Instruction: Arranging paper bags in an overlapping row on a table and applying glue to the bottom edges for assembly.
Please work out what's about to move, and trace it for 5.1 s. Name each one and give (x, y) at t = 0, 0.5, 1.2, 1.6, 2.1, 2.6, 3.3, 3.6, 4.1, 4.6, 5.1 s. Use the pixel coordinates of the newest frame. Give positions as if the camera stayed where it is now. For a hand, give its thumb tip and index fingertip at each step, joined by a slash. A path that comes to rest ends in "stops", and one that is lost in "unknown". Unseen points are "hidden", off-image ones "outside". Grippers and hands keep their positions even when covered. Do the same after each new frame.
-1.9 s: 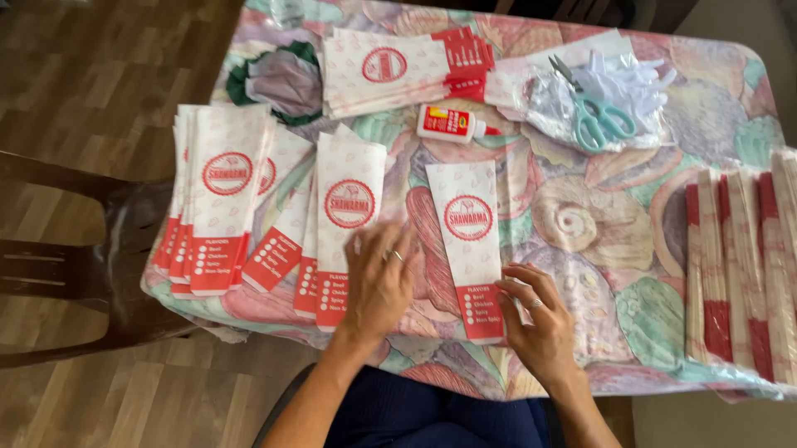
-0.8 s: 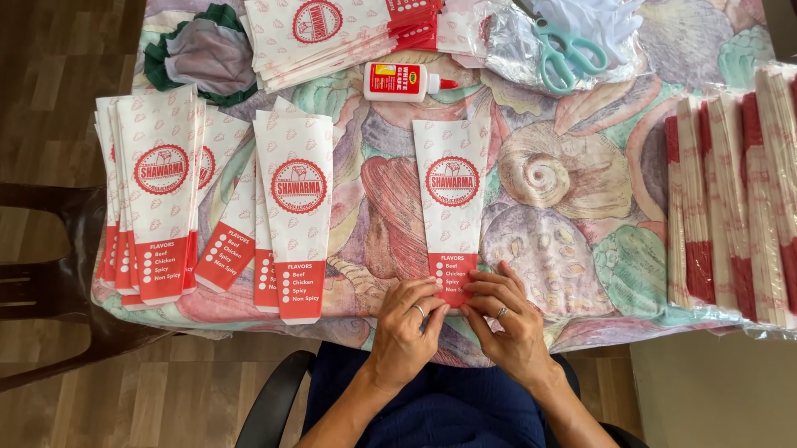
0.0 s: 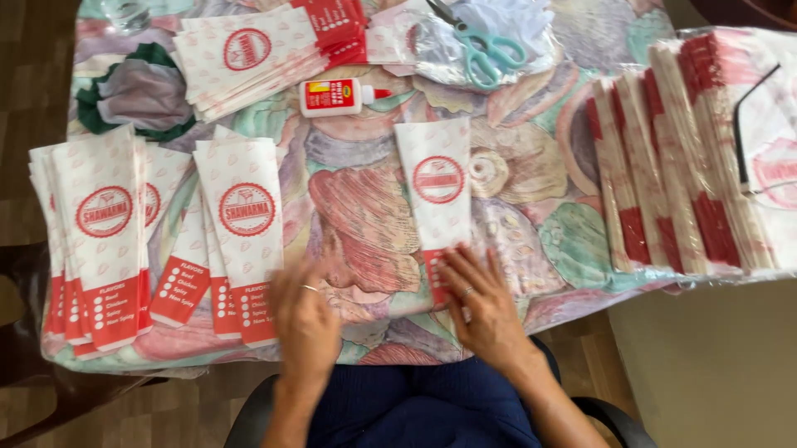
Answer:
red and white shawarma paper bag: (441, 208) (547, 188) (547, 188) (547, 188) (547, 188) (547, 188) (547, 188) (547, 188) (553, 189) (568, 192) (567, 189)
red and white shawarma paper bag: (250, 238) (383, 224) (354, 230) (479, 222) (449, 218) (418, 210) (422, 209) (424, 209) (476, 195) (517, 193) (519, 195)
red and white shawarma paper bag: (219, 264) (307, 217) (306, 221) (309, 221) (298, 222) stops
red and white shawarma paper bag: (191, 255) (191, 255) (191, 255) (257, 235) stops
left hand: (309, 297)/(328, 262) (380, 292)/(402, 242) (347, 238)/(303, 198) (309, 234)/(305, 206) (322, 235)/(276, 207) (429, 311)/(428, 303) (429, 295)/(428, 292) (425, 296)/(432, 286) (482, 285)/(488, 264) (525, 283)/(532, 257) (518, 283)/(532, 254)
right hand: (445, 294)/(436, 264) (472, 283)/(477, 256) (358, 360)/(336, 305) (600, 211)/(581, 206) (455, 291)/(442, 277) (450, 309)/(450, 299) (441, 300)/(447, 298) (451, 299)/(450, 295) (550, 269)/(560, 254) (575, 269)/(580, 254) (546, 275)/(551, 265)

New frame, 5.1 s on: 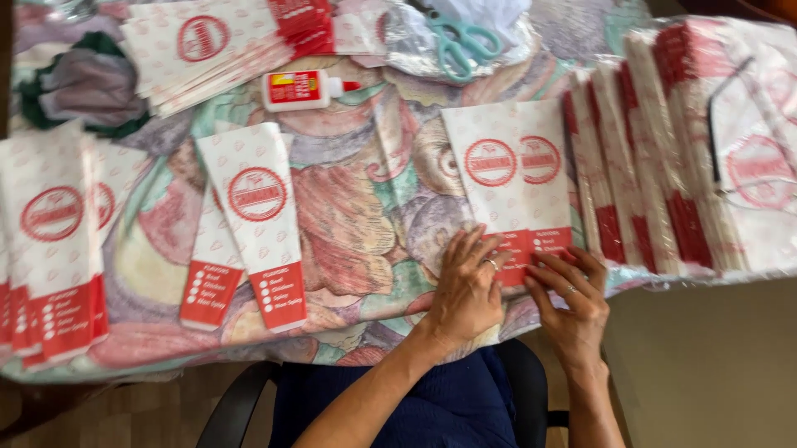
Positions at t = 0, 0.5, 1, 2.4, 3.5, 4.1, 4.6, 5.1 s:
red and white shawarma paper bag: (264, 224) (263, 223) (267, 245) (400, 171) (392, 206) (417, 205) (459, 201) (455, 203)
red and white shawarma paper bag: (217, 243) (217, 243) (218, 239) (258, 227) stops
left hand: (496, 283)/(509, 253) (300, 290)/(314, 241) (218, 284)/(222, 242) (386, 281)/(398, 252) (403, 294)/(401, 289) (418, 301)/(429, 277) (459, 295)/(471, 275) (273, 319)/(276, 271)
right hand: (523, 275)/(528, 266) (527, 269)/(528, 270) (311, 339)/(296, 324) (407, 293)/(400, 270) (414, 298)/(418, 293) (515, 276)/(512, 258) (513, 279)/(516, 260) (480, 289)/(478, 275)

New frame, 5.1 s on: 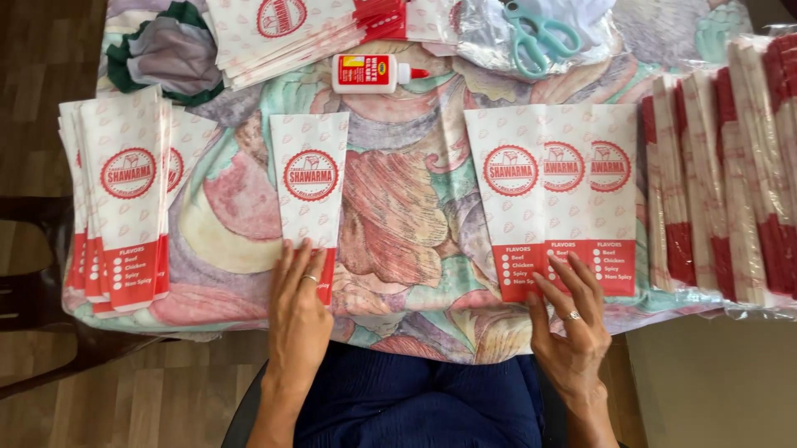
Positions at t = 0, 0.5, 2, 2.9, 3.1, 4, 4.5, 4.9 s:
red and white shawarma paper bag: (309, 205) (417, 195) (458, 200) stops
red and white shawarma paper bag: (130, 200) (130, 200) (130, 200) (130, 200) (130, 200) (389, 203) (387, 197) (388, 204)
red and white shawarma paper bag: hidden hidden hidden hidden hidden (262, 193) (242, 193) (242, 193)
left hand: (317, 294)/(326, 248) (416, 288)/(416, 278) (451, 297)/(464, 274) (401, 278)/(404, 244) (202, 238)/(192, 209) (289, 270)/(280, 230) (389, 308)/(385, 296) (386, 302)/(382, 299)
right hand: (530, 291)/(532, 277) (425, 310)/(427, 292) (510, 295)/(513, 268) (515, 287)/(524, 269) (521, 287)/(527, 273) (389, 287)/(377, 274) (404, 311)/(401, 296) (403, 303)/(403, 299)

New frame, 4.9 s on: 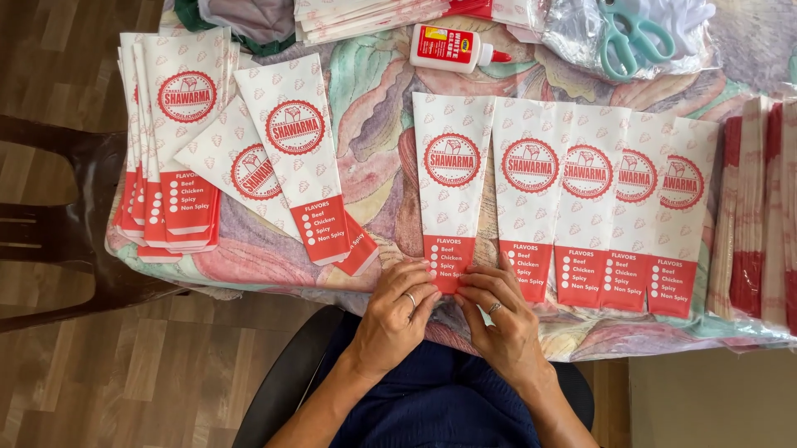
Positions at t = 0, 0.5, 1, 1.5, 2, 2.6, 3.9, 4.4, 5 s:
red and white shawarma paper bag: (451, 190) (452, 190) (486, 194) stops
red and white shawarma paper bag: (275, 190) (275, 190) (275, 190) (275, 190) (275, 190) (332, 200) (441, 182) stops
red and white shawarma paper bag: (303, 158) (303, 158) (303, 158) (303, 158) (303, 158) (243, 168) (238, 170) stops
left hand: (441, 290)/(437, 287) (431, 280)/(442, 274) (465, 287)/(481, 272) (465, 286)/(481, 271) (415, 263)/(423, 244) (292, 243)/(279, 213) (427, 289)/(426, 278) (425, 273)/(421, 275) (309, 253)/(312, 222)
right hand: (457, 294)/(459, 290) (476, 287)/(467, 286) (525, 295)/(532, 277) (526, 296)/(537, 279) (515, 296)/(524, 277) (389, 303)/(378, 270) (446, 293)/(445, 284) (443, 281)/(445, 284) (443, 282)/(438, 277)

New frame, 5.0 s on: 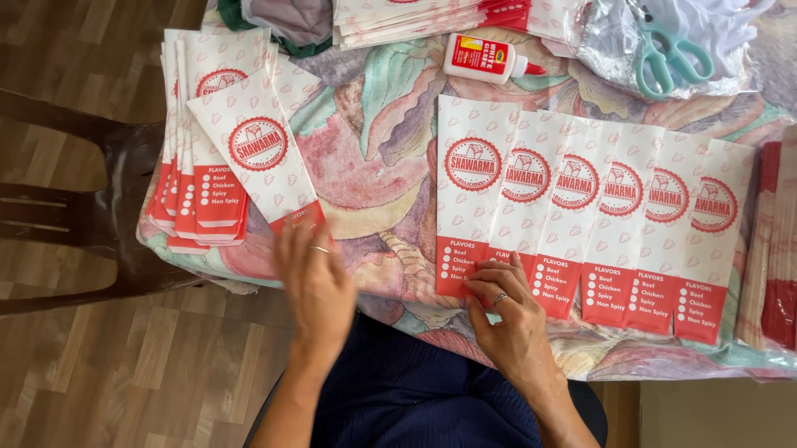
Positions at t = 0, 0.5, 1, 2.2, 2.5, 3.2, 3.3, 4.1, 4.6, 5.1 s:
red and white shawarma paper bag: (270, 173) (418, 178) (420, 184) (421, 183) (423, 184) (418, 188) (419, 187) (423, 186) (466, 196) (466, 196)
red and white shawarma paper bag: (207, 147) (207, 147) (207, 147) (207, 147) (207, 147) (207, 147) (210, 128) (360, 181) (350, 179) (355, 176)
left hand: (335, 255)/(341, 224) (419, 265)/(424, 229) (418, 279)/(423, 256) (401, 275)/(394, 279) (390, 270)/(393, 271) (274, 223)/(265, 187) (274, 212)/(239, 174) (342, 260)/(368, 231) (344, 282)/(347, 274) (343, 274)/(341, 270)
right hand: (467, 292)/(463, 287) (467, 293)/(459, 279) (467, 292)/(455, 277) (414, 280)/(420, 283) (415, 279)/(422, 280) (418, 284)/(408, 278) (419, 282)/(405, 273) (418, 285)/(403, 269) (365, 289)/(366, 278) (361, 279)/(363, 278)

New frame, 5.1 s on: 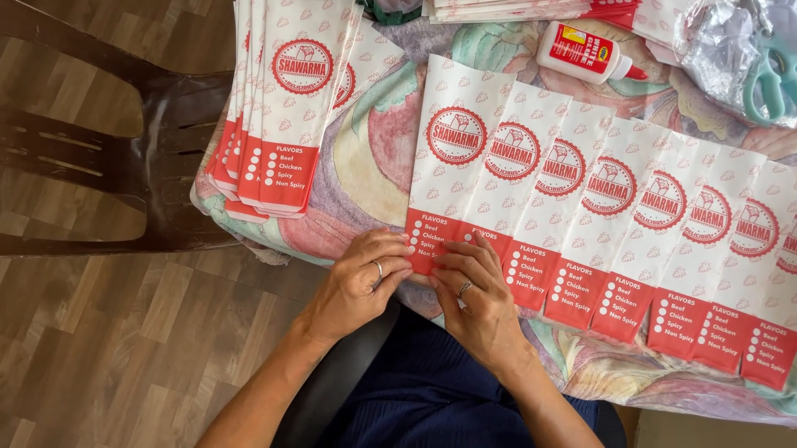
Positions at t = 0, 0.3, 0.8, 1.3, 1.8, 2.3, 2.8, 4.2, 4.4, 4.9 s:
red and white shawarma paper bag: (296, 98) (296, 98) (292, 99) (340, 109) (395, 148) (390, 151) stops
red and white shawarma paper bag: hidden hidden hidden (295, 114) (328, 142) (324, 140) (322, 130) (320, 126) (319, 125) (331, 133)
left hand: (410, 268)/(410, 264) (418, 261)/(411, 262) (327, 193)/(304, 156) (300, 173)/(299, 169) (373, 231)/(380, 202) (347, 225)/(349, 204) (350, 248)/(353, 232) (312, 236)/(314, 225) (308, 238)/(306, 224) (293, 237)/(296, 227)
right hand: (430, 276)/(433, 275) (427, 267)/(435, 268) (435, 270)/(431, 269) (436, 270)/(431, 267) (440, 271)/(426, 264) (375, 263)/(368, 246) (372, 267)/(369, 253) (377, 257)/(374, 250) (369, 256)/(363, 246) (316, 246)/(323, 241)

